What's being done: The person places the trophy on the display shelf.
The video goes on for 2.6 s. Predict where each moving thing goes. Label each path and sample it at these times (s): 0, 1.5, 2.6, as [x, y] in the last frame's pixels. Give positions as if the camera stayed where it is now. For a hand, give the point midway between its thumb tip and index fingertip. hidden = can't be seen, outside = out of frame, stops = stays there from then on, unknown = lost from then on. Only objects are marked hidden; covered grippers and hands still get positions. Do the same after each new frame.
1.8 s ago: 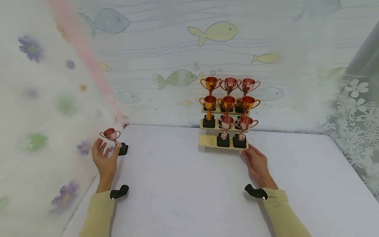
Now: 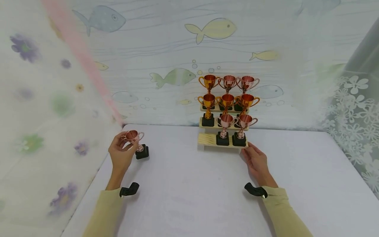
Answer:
small rose-gold trophy with black base: [137, 144] [204, 131] hidden
left hand: [132, 137] [200, 124] unknown

